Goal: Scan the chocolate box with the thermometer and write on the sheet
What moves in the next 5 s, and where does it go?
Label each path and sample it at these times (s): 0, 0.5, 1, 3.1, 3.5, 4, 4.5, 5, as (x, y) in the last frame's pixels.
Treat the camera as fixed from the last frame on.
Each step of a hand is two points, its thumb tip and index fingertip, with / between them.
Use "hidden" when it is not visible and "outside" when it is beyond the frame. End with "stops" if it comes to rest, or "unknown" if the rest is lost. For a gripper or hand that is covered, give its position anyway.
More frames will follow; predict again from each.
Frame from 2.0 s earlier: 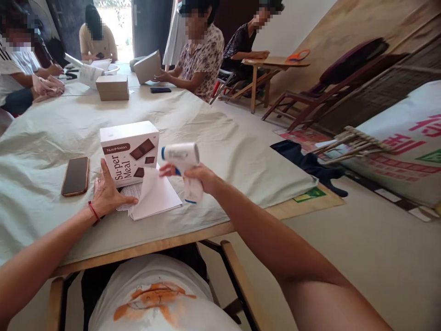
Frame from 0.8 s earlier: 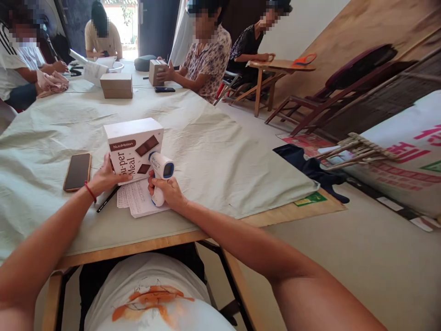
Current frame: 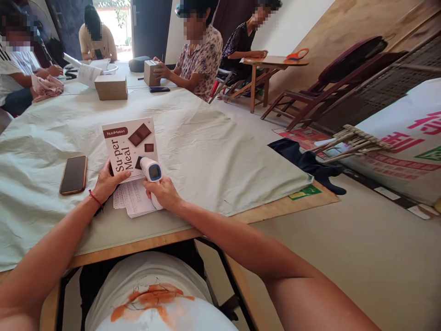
white and blue infrared thermometer: (152, 177) (150, 178) (149, 180) (180, 187) stops
black pen: hidden hidden hidden (168, 185) (166, 193) (164, 195) stops
left hand: (133, 173)/(123, 162) (134, 174)/(123, 162) (134, 174)/(122, 162) (132, 188)/(111, 164) (140, 210)/(115, 175) unknown
right hand: (142, 182)/(147, 187) (140, 183)/(147, 189) (142, 185)/(147, 186) (148, 193)/(151, 191) (148, 199)/(153, 202) stops

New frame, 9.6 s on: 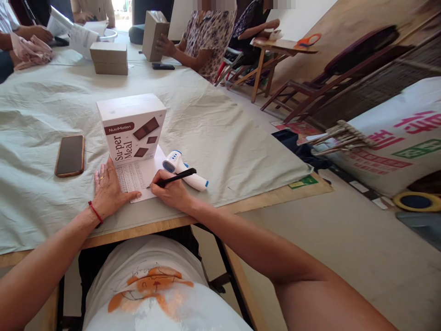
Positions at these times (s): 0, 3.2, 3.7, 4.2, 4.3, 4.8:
white and blue infrared thermometer: (184, 171) (184, 171) (184, 171) (183, 164) (182, 160) (167, 150)
black pen: (173, 178) (163, 188) stops

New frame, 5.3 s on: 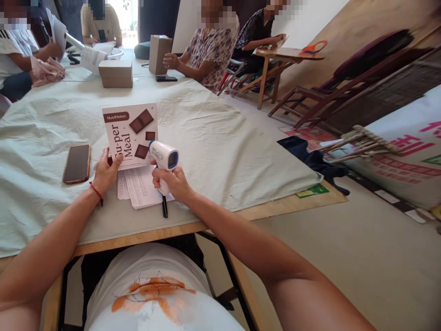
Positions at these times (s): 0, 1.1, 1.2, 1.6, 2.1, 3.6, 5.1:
white and blue infrared thermometer: (163, 163) (157, 163) (156, 163) (156, 163) (156, 165) (181, 164) (187, 169)
black pen: (164, 201) (164, 201) (164, 201) (164, 201) (164, 201) (164, 201) (174, 177)
left hand: (124, 155)/(119, 146) (127, 155)/(124, 153) (127, 155)/(125, 153) (128, 156)/(125, 154) (128, 158)/(124, 153) (121, 165)/(116, 159) (149, 202)/(152, 183)
right hand: (151, 169)/(150, 166) (144, 168)/(150, 174) (144, 168)/(150, 174) (144, 171)/(150, 174) (144, 174)/(151, 172) (180, 172)/(182, 166) (151, 173)/(149, 174)

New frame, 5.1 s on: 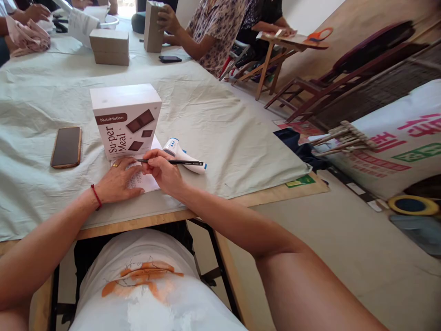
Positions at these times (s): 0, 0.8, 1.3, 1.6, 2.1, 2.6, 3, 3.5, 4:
black pen: (171, 162) (175, 172) (171, 176) stops
right hand: (145, 159)/(143, 160) (147, 180)/(148, 180) (145, 182)/(147, 184) stops

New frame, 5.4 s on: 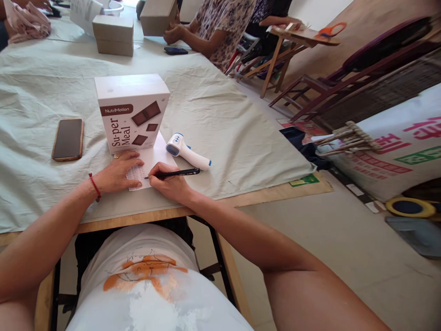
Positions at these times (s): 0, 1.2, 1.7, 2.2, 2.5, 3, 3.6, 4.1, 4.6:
white Super Meal chocolate box: (132, 113) (132, 113) (132, 113) (131, 114) (135, 114) (135, 121) stops
white and blue infrared thermometer: (187, 152) (187, 152) (187, 152) (187, 152) (187, 152) (178, 148) (182, 139) (157, 156) (156, 161)
black pen: (173, 173) (174, 172) (169, 174) (164, 175) (164, 175) (164, 175) (164, 175) (164, 175) hidden
left hand: (140, 184)/(144, 167) (141, 184)/(144, 167) (138, 182)/(139, 173) (125, 151)/(113, 124) (126, 142)/(113, 126) (128, 146)/(123, 142) (125, 145)/(121, 141) (126, 145)/(122, 142) (129, 149)/(123, 139)
right hand: (149, 178)/(151, 180) (151, 178)/(152, 180) (164, 163)/(153, 158) (145, 185)/(146, 163) (144, 186)/(147, 164) (175, 159)/(176, 148) (171, 150)/(165, 153) (151, 165)/(154, 167) (148, 170)/(155, 171)

